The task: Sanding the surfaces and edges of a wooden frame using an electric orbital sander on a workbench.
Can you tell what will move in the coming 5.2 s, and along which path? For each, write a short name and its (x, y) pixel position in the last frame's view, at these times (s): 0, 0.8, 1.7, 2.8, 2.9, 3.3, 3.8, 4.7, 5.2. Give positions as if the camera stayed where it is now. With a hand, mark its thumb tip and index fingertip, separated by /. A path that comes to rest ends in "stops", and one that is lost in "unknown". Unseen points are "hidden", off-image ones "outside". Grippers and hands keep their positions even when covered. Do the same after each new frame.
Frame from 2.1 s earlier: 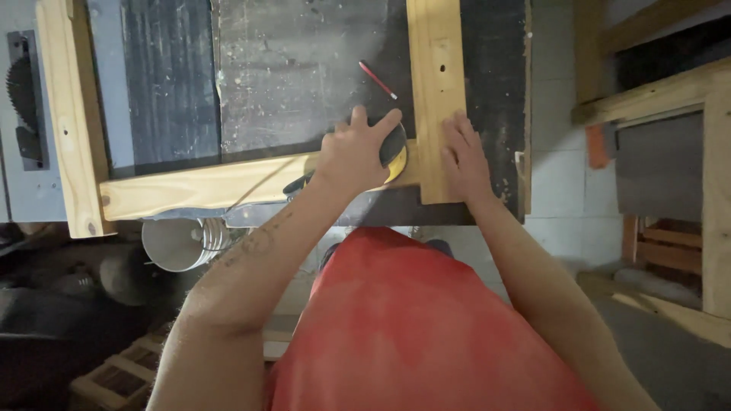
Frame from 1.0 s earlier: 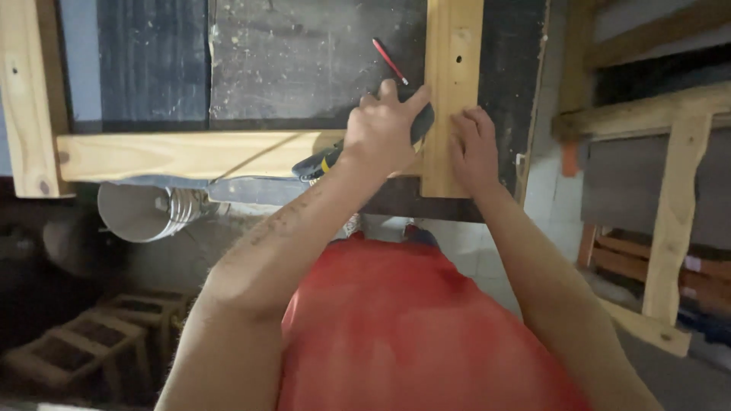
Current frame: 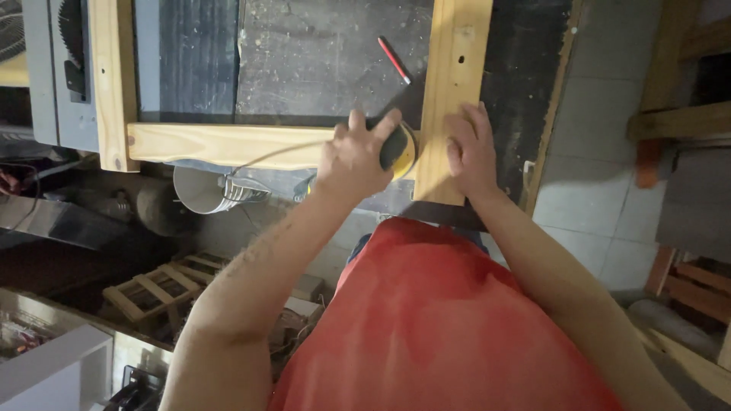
yellow and black orbital sander: (384, 152) (275, 162) (361, 145) (356, 155) (373, 152) (367, 153) (377, 150) (259, 138) (280, 130)
left hand: (380, 170)/(394, 114) (279, 164)/(251, 122) (366, 156)/(358, 104) (365, 168)/(360, 119) (378, 165)/(375, 113) (371, 169)/(369, 121) (377, 165)/(378, 112) (260, 135)/(237, 97) (280, 119)/(259, 95)
right hand: (448, 139)/(448, 118) (452, 136)/(452, 117) (450, 138)/(451, 117) (448, 140)/(450, 120) (448, 142)/(450, 120) (447, 140)/(448, 120) (450, 141)/(449, 121) (455, 147)/(450, 124) (448, 148)/(460, 147)

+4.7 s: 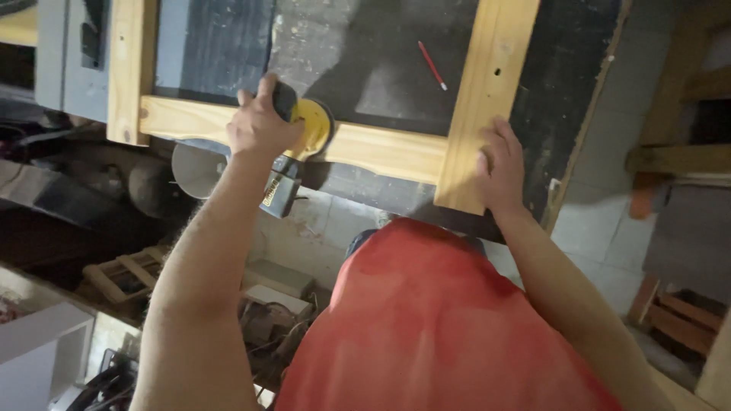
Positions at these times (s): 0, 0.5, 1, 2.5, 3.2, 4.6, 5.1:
yellow and black orbital sander: (295, 126) (317, 121) (351, 151) (301, 155) (185, 133) (230, 129) (178, 130)
left hand: (296, 123)/(277, 82) (319, 109)/(301, 82) (376, 151)/(369, 112) (319, 160)/(305, 119) (180, 119)/(151, 93) (253, 121)/(230, 92) (182, 135)/(148, 104)
right hand: (486, 157)/(484, 134) (483, 157)/(496, 157) (448, 148)/(476, 117) (445, 143)/(469, 110) (439, 142)/(465, 109) stops

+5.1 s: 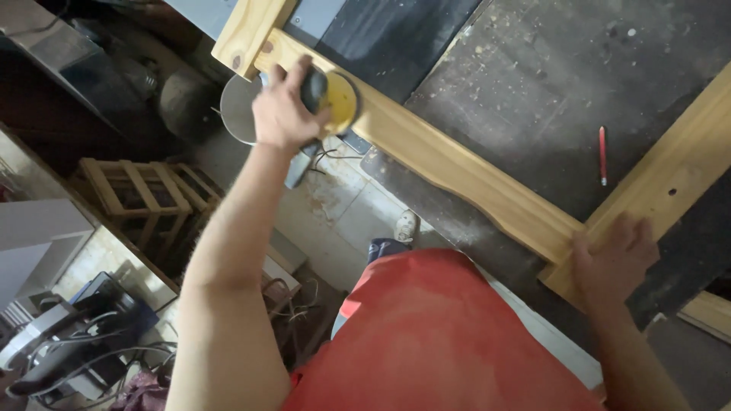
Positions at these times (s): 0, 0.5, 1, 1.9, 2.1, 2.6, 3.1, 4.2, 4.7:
yellow and black orbital sander: (324, 102) (296, 101) (404, 170) (355, 83) (418, 113) (562, 195) (592, 218) (566, 251) (486, 173)
left hand: (326, 108)/(308, 60) (299, 113)/(267, 72) (418, 199)/(423, 154) (360, 72)/(346, 25) (435, 106)/(421, 65) (568, 221)/(592, 172) (591, 237)/(625, 190) (563, 267)/(591, 222) (486, 180)/(493, 127)
right hand: (581, 236)/(626, 216) (581, 238)/(625, 218) (582, 237)/(629, 219) (589, 231)/(622, 218) (585, 233)/(626, 216) (618, 239)/(620, 220) (621, 246)/(622, 223) (610, 244)/(618, 222) (619, 246)/(627, 230)

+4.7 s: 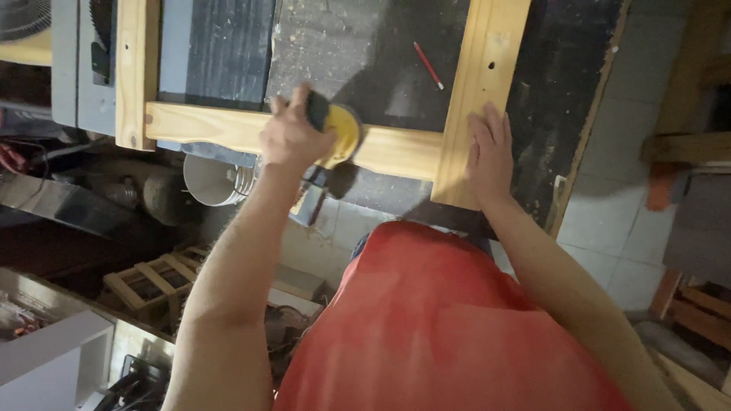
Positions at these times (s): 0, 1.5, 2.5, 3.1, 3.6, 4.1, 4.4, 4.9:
yellow and black orbital sander: (327, 131) (207, 128) (225, 115) (359, 137) (394, 161) (465, 127) (478, 60) (478, 137)
left hand: (329, 137)/(308, 92) (202, 123)/(193, 91) (229, 108)/(200, 82) (367, 148)/(355, 97) (399, 184)/(398, 129) (467, 150)/(487, 100) (491, 62)/(497, 21) (483, 153)/(498, 97)
right hand: (476, 135)/(474, 117) (435, 148)/(461, 122) (452, 139)/(466, 118) (473, 146)/(477, 124) (476, 196)/(499, 160) (470, 221)/(484, 195) (473, 214)/(483, 199) (473, 208)/(482, 199)

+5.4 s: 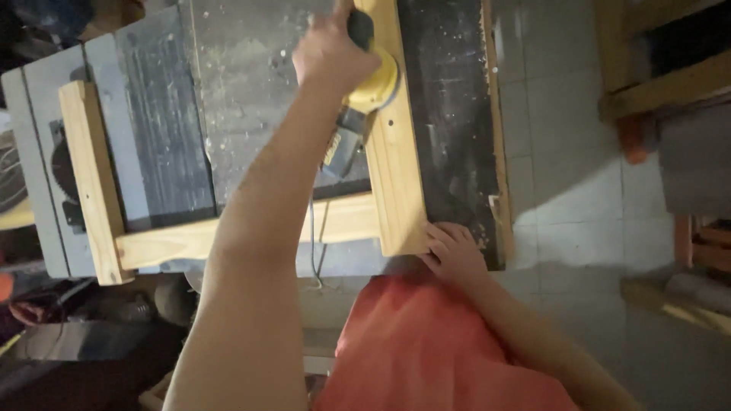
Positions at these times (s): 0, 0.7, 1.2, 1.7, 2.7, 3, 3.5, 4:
yellow and black orbital sander: (364, 71) (356, 10) (383, 143) (371, 37) (387, 85) (402, 160) (378, 33) outside
left hand: (368, 56)/(355, 8) outside (401, 150)/(379, 87) (381, 19)/outside (412, 79)/(401, 16) (415, 171)/(426, 111) (399, 1)/outside outside
right hand: (422, 254)/(432, 253) (418, 258)/(413, 234) (410, 256)/(413, 234) (416, 257)/(412, 238) (412, 254)/(411, 231) (410, 254)/(410, 230) (410, 257)/(409, 236) (416, 262)/(414, 238)

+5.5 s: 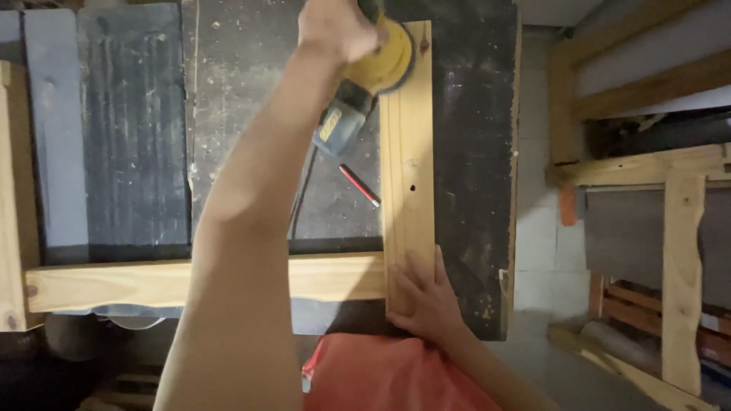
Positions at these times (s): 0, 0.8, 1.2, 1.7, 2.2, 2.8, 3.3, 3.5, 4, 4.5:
yellow and black orbital sander: (372, 55) (404, 207) (389, 92) (402, 43) (443, 207) (395, 62) (392, 148) (390, 184) (394, 293) (374, 186)
left hand: (383, 34)/(358, 11) (409, 222)/(423, 168) (407, 76)/(400, 15) (416, 47)/(413, 21) (453, 222)/(477, 171) (419, 44)/(401, 13) unknown
right hand: (388, 318)/(393, 271) (385, 309)/(427, 255) (386, 310)/(420, 256) (386, 305)/(418, 255) (392, 307)/(420, 264) (403, 311)/(415, 274) (412, 302)/(426, 274) (432, 298)/(441, 280) (421, 318)/(429, 300) (424, 317)/(431, 306)

